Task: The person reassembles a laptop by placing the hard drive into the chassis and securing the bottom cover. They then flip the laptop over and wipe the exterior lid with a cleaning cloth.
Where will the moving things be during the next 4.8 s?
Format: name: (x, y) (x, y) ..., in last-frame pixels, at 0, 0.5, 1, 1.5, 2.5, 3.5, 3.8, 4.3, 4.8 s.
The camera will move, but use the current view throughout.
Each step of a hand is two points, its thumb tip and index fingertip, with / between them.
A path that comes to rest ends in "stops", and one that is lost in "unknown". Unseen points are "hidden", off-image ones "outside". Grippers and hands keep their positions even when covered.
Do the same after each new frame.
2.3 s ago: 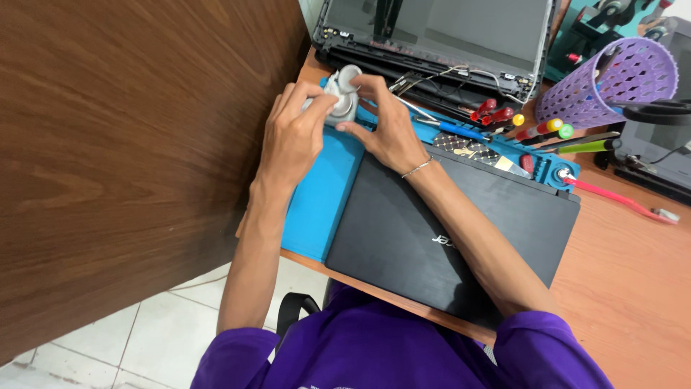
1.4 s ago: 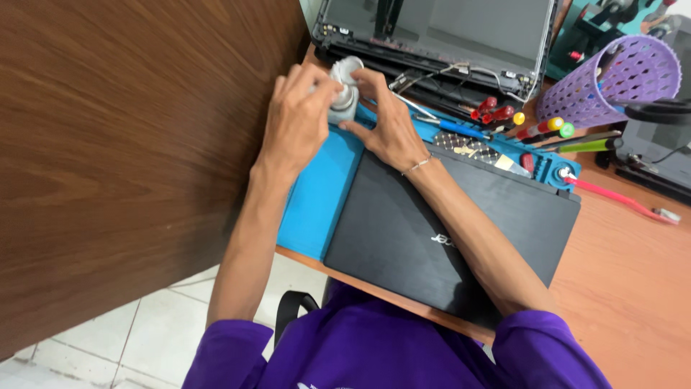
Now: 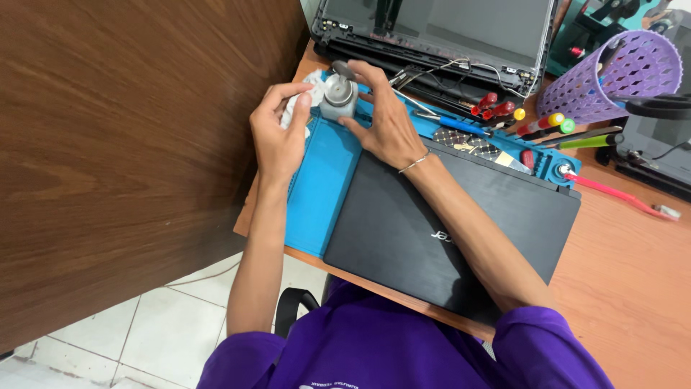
white solvent dispenser bottle with metal flip cap: (339, 99) (339, 103) (338, 105) (311, 87) (306, 73) stops
crumpled white cleaning tissue: (303, 98) (306, 117) (315, 121) (277, 129) (297, 142) (360, 167) (395, 199) (383, 167) (398, 155)
left hand: (308, 93)/(312, 87) (301, 113)/(305, 107) (314, 115)/(316, 108) (272, 130)/(274, 123) (294, 140)/(298, 135) (363, 182)/(368, 163) (392, 220)/(407, 198) (381, 183)/(392, 166) (393, 160)/(392, 159)
right hand: (341, 123)/(350, 61) (336, 126)/(335, 74) (341, 129)/(346, 85) (316, 110)/(323, 71) (338, 114)/(337, 74) (455, 233)/(465, 200) stops

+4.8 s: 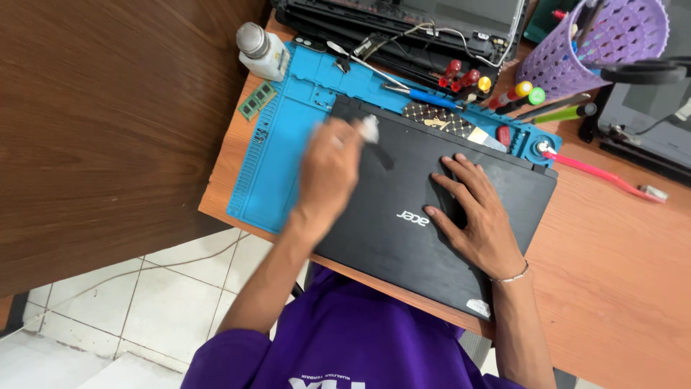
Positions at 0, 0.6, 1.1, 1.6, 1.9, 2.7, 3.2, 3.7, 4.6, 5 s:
crumpled white cleaning tissue: (364, 130) (392, 118) (409, 127) (395, 115) (454, 148) (406, 154) (420, 191) (415, 203) (397, 189) (396, 187)
left hand: (359, 135)/(358, 135) (389, 130)/(388, 123) (397, 146)/(409, 128) (386, 133)/(394, 115) (448, 151)/(440, 152) (396, 169)/(406, 159) (405, 200)/(411, 192) (400, 204)/(404, 199) (395, 198)/(409, 185) (389, 188)/(402, 175)
right hand: (427, 212)/(435, 176) (431, 212)/(440, 177) (435, 214)/(446, 180) (455, 221)/(467, 189) (472, 227)/(484, 194) (481, 228)/(497, 198) stops

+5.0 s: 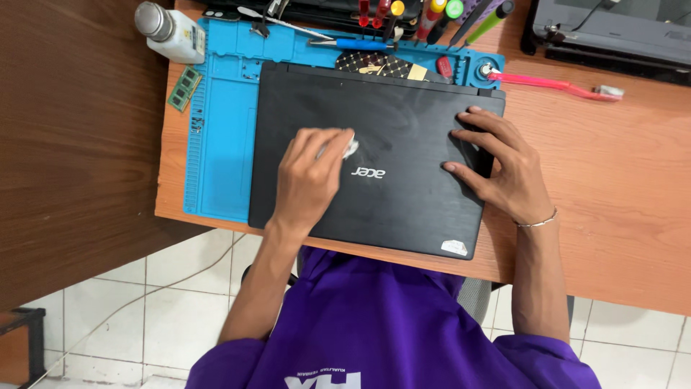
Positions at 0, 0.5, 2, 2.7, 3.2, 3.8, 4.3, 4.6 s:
crumpled white cleaning tissue: (348, 147) (320, 144) (327, 159) (338, 178) (389, 199) (389, 172) (454, 217) (452, 192)
left hand: (342, 149)/(349, 132) (319, 146)/(322, 130) (322, 164)/(333, 152) (345, 178)/(348, 172) (391, 201)/(400, 189) (398, 179)/(406, 169) (448, 223)/(471, 211) (439, 202)/(470, 191)
right hand: (445, 168)/(454, 135) (446, 169)/(455, 135) (446, 169)/(456, 135) (447, 171)/(457, 138) (451, 194)/(467, 158) (484, 206)/(502, 171) (490, 204)/(504, 173) (491, 205)/(504, 173)

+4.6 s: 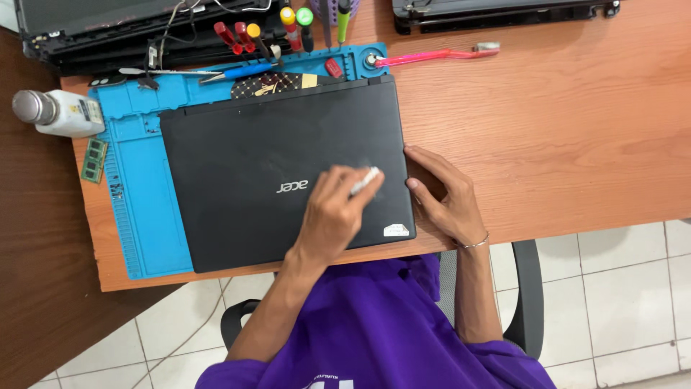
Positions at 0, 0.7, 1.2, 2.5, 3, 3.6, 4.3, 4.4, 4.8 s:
crumpled white cleaning tissue: (365, 180) (364, 191) (369, 113) (332, 221) (337, 227) (304, 244) (273, 223) (308, 225) (219, 205)
left hand: (358, 194)/(378, 175) (357, 202)/(379, 192) (363, 136)/(386, 123) (343, 226)/(348, 210) (348, 231)/(351, 217) (315, 242)/(313, 230) (285, 225)/(281, 225) (321, 230)/(318, 213) (229, 207)/(228, 195)

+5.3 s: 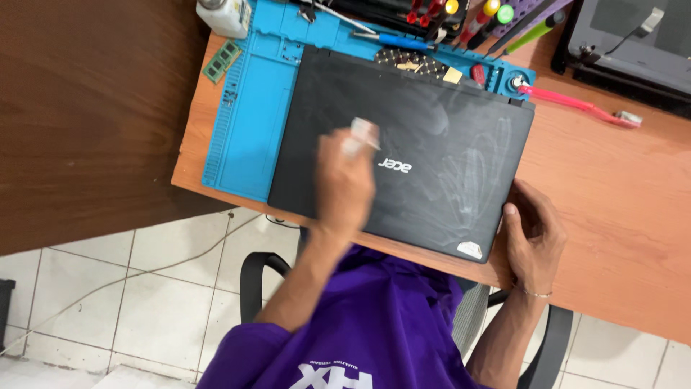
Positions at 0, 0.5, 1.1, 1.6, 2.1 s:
crumpled white cleaning tissue: (361, 135) (393, 146) (301, 79) (240, 122) (240, 122)
left hand: (370, 148)/(380, 133) (398, 151)/(407, 136) (310, 90)/(315, 74) (304, 120)/(289, 82) (369, 111)/(351, 63)

